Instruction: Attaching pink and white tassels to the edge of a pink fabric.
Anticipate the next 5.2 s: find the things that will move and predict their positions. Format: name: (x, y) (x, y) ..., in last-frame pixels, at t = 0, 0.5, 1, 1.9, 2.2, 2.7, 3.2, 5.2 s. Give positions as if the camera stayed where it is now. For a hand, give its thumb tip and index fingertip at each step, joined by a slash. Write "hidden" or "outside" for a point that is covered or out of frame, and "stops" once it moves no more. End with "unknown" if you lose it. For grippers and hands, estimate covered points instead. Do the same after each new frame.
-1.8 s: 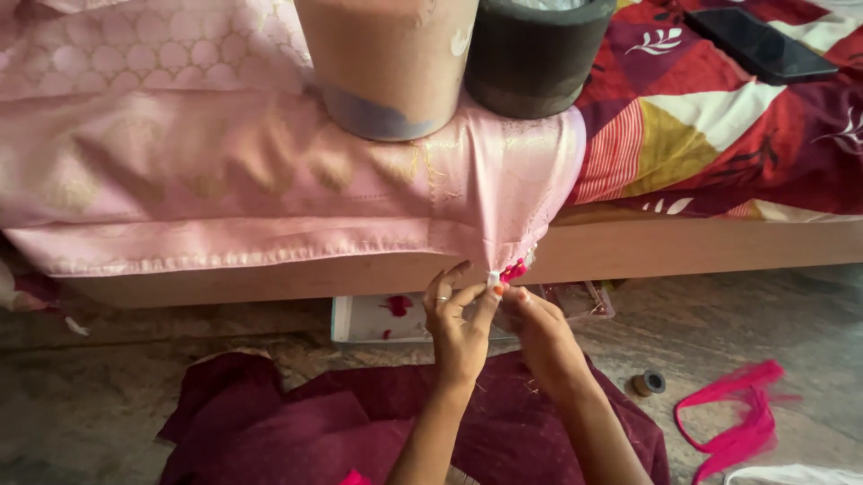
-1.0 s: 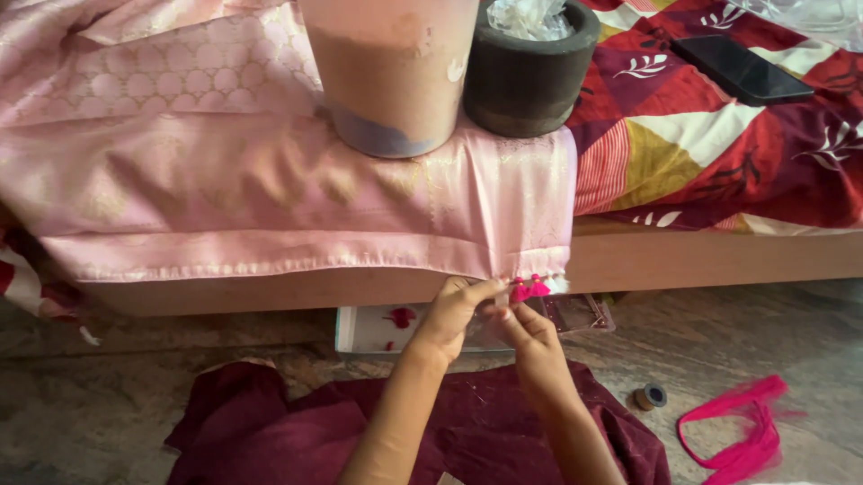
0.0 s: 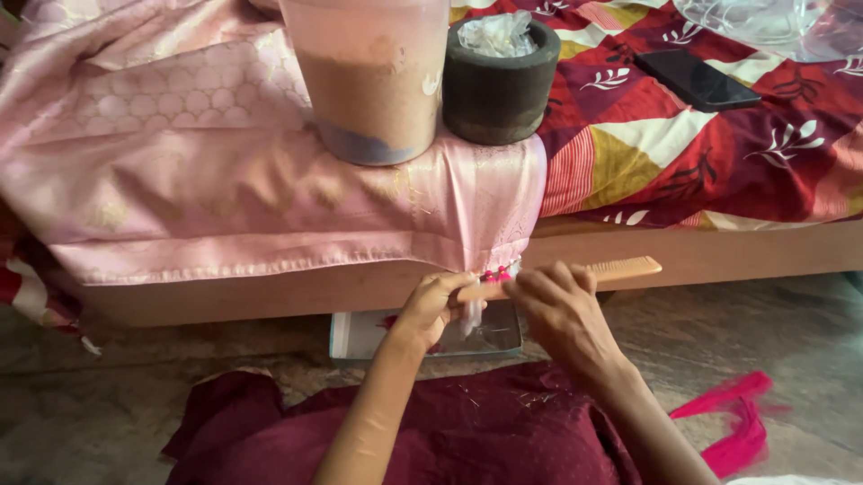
beige comb: (560, 279) (552, 334) (573, 334) (447, 465) stops
white thread tassel: (471, 313) (473, 305) (474, 308) (473, 319) (479, 303) (486, 307) (488, 307) (469, 289)
left hand: (467, 273)/(479, 286) (467, 273)/(475, 291) (476, 281)/(479, 308) (476, 294)/(489, 298) (479, 303)/(492, 301) (481, 297)/(491, 310) (487, 301)/(496, 307) (472, 288)/(475, 287)
right hand: (528, 314)/(505, 288) (546, 316)/(540, 308) (522, 300)/(508, 300) (505, 383)/(499, 360) (482, 280)/(475, 293) (489, 308)/(475, 312) (487, 319)/(472, 312) unknown

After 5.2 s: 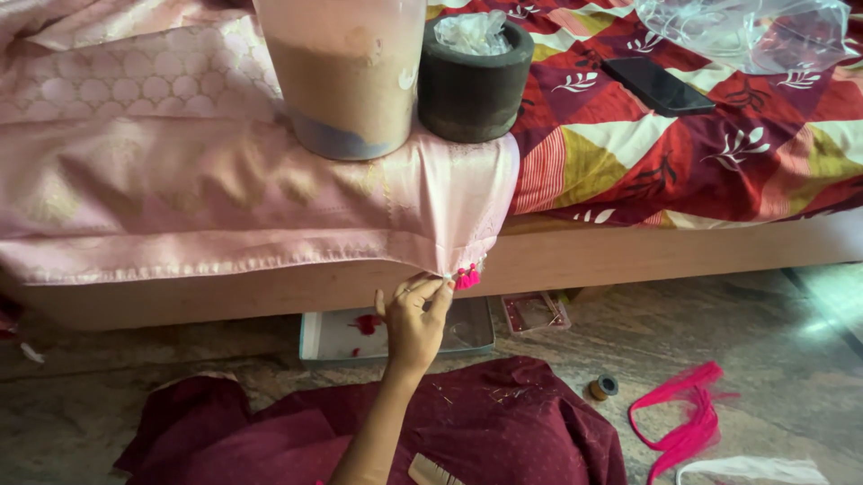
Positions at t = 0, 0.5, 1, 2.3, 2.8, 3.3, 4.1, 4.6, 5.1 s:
white thread tassel: (449, 286) (449, 281) (451, 275) (453, 280) (458, 283) (461, 286) (458, 298) (462, 300) (462, 285)
left hand: (453, 285)/(455, 284) (453, 282)/(454, 285) (453, 276)/(453, 278) (455, 260)/(457, 264) (460, 265)/(461, 267) (464, 266)/(467, 268) (460, 274)/(473, 286) (464, 276)/(476, 287) (464, 280)/(472, 289)

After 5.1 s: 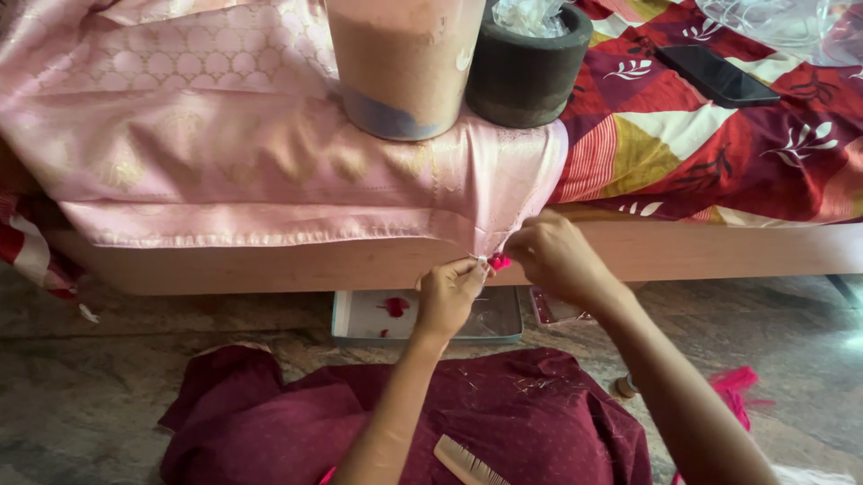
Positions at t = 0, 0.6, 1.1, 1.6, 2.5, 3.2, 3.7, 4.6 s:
white thread tassel: (481, 269) (468, 285) (474, 287) (471, 270) (472, 291) (461, 288) (471, 276) (472, 273)
thin gold thread: (499, 244) (452, 256) (478, 268) (486, 270) (477, 272) (452, 260) (479, 273) (502, 285)
left hand: (484, 265)/(491, 274) (482, 275)/(483, 276) (471, 271)/(482, 274) stops
right hand: (515, 248)/(510, 251) (454, 250)/(462, 248) (486, 277)/(477, 264) (511, 277)/(493, 265) (482, 279)/(476, 264) (460, 257)/(460, 254) (489, 276)/(481, 267) (519, 277)/(513, 264)

